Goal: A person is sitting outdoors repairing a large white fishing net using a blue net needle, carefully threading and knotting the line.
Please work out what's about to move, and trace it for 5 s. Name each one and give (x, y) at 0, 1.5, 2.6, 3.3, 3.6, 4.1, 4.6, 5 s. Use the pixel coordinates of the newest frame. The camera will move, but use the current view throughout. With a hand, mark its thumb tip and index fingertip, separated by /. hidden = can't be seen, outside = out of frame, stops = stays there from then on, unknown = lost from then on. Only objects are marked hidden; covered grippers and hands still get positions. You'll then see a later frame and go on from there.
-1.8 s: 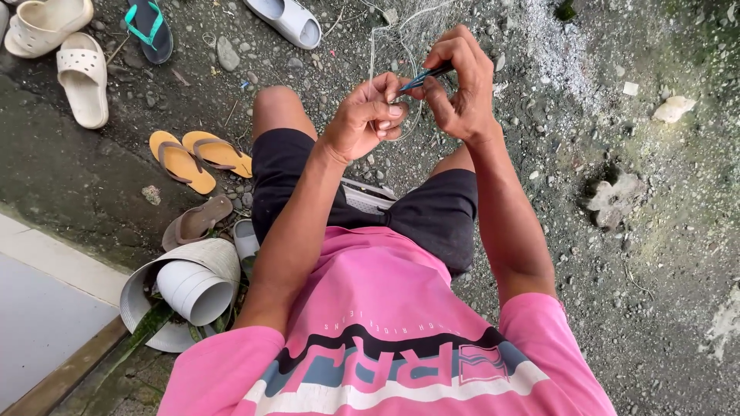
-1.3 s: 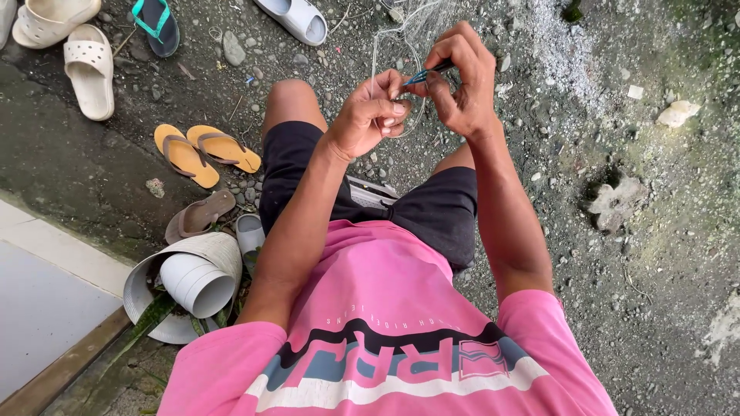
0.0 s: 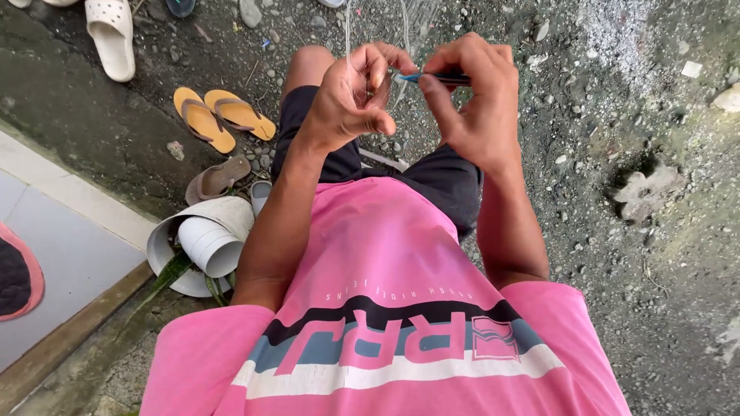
blue net needle: (430, 79) (448, 191) (393, 46) (412, 88) (420, 106) (477, 110) (503, 169) (493, 93)
white fishing net with edge line: (387, 23) hidden (405, 9) outside outside (377, 12) (383, 8) (383, 12)
left hand: (391, 126)/(371, 84) (396, 90)/(361, 92) (360, 50)/(386, 81) (393, 95)/(384, 64) (406, 97)/(382, 73) (393, 78)/(361, 75) (392, 68)/(359, 70) (384, 81)/(347, 13)
right hand: (424, 78)/(430, 79) (404, 188)/(389, 177) (407, 54)/(399, 35) (395, 102)/(398, 97) (432, 104)/(420, 84) (452, 121)/(468, 115) (462, 163)/(443, 147) (483, 93)/(474, 67)

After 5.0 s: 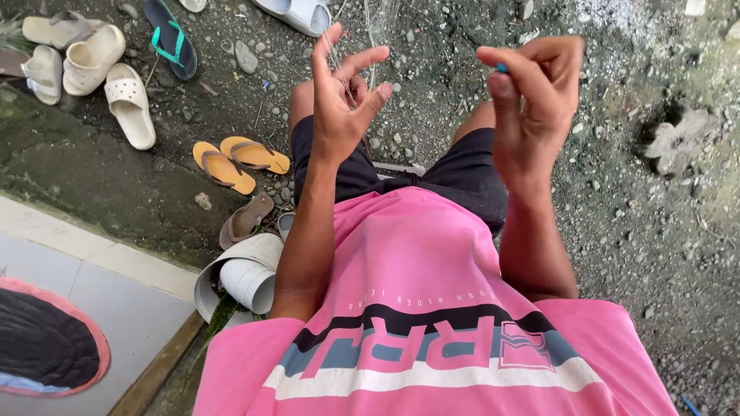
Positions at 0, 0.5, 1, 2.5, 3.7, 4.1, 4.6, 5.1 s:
blue net needle: (501, 69) (298, 97) (253, 105) (331, 129) (288, 131) (307, 119) (312, 137) (315, 142)
white fishing net with edge line: (376, 23) (369, 79) (350, 78) (430, 58) (373, 76) (394, 65) (384, 65) (392, 71)
small metal line cutter: hidden hidden hidden (444, 72) (419, 98) (431, 93) (445, 94) (415, 92)
left hand: (389, 86)/(342, 32) (329, 73)/(329, 40) (276, 81)/(287, 86) (365, 104)/(368, 115) (311, 106)/(321, 120) (334, 99)/(340, 120) (347, 117)/(352, 130) (351, 125)/(357, 135)
right hand: (491, 72)/(476, 51) (394, 107)/(409, 74) (397, 195)/(394, 180) (448, 78)/(439, 78) (422, 102)/(422, 108) (432, 100)/(433, 104) (420, 99)/(424, 94) (404, 101)/(408, 97)

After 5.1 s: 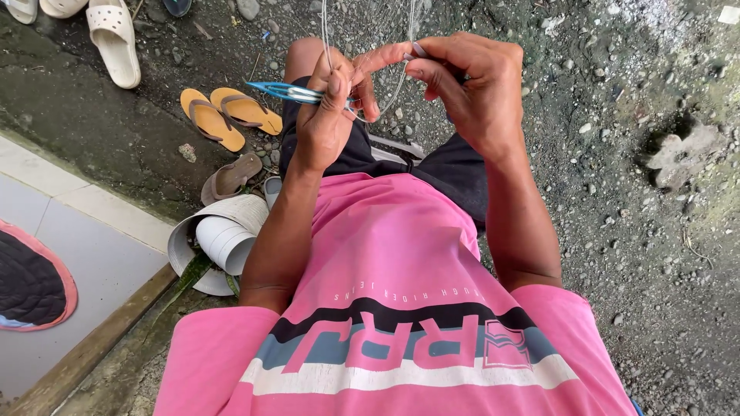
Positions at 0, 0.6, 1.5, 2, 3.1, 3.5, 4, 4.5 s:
blue net needle: (298, 94) (271, 65) outside outside outside outside outside (214, 4)
white fishing net with edge line: (395, 21) (396, 34) outside outside outside outside outside outside
white plastic stool: (394, 153) (394, 153) (369, 161) (377, 151) (384, 83) (389, 78) (387, 74) (379, 78)
small metal line cutter: (419, 51) (445, 64) hidden hidden hidden hidden hidden hidden
left hand: (340, 79)/(348, 93) (297, 36)/(316, 61) outside outside outside outside outside outside
right hand: (405, 60)/(410, 56) (444, 42)/(438, 53) (378, 144)/(377, 137) (373, 133)/(377, 133) (398, 75)/(403, 90) (399, 63)/(406, 78) (385, 74)/(389, 75) (384, 67)/(390, 68)

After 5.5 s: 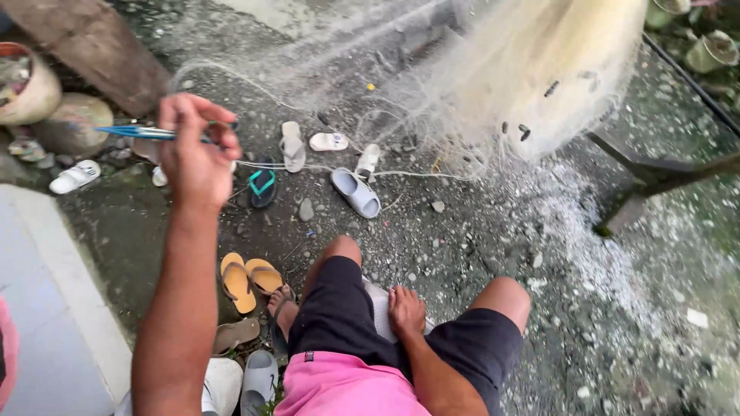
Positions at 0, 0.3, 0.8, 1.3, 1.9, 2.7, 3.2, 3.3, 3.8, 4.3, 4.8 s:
blue net needle: (148, 133) (205, 180) (265, 183) (259, 203) (256, 198) (274, 182) stops
white fishing net with edge line: (526, 81) (541, 76) (551, 84) (537, 77) (544, 62) (540, 67) (512, 85) (518, 70) stops
white plastic stool: (383, 310) (372, 310) (373, 315) (378, 310) (377, 315) (369, 317) stops
left hand: (181, 99)/(201, 110) (236, 151)/(251, 158) (287, 161)/(298, 167) (278, 179)/(290, 184) (272, 175)/(283, 179) (288, 166)/(301, 170) stops
right hand: (389, 292)/(394, 297) (387, 289)/(392, 292) (385, 288)/(388, 290) (389, 289)/(392, 289) (363, 309)/(374, 308) (371, 323)/(376, 315) (333, 229)/(325, 224) (317, 226)/(314, 223) (309, 235)/(320, 226) (315, 234)/(328, 231) (315, 234)/(324, 224)

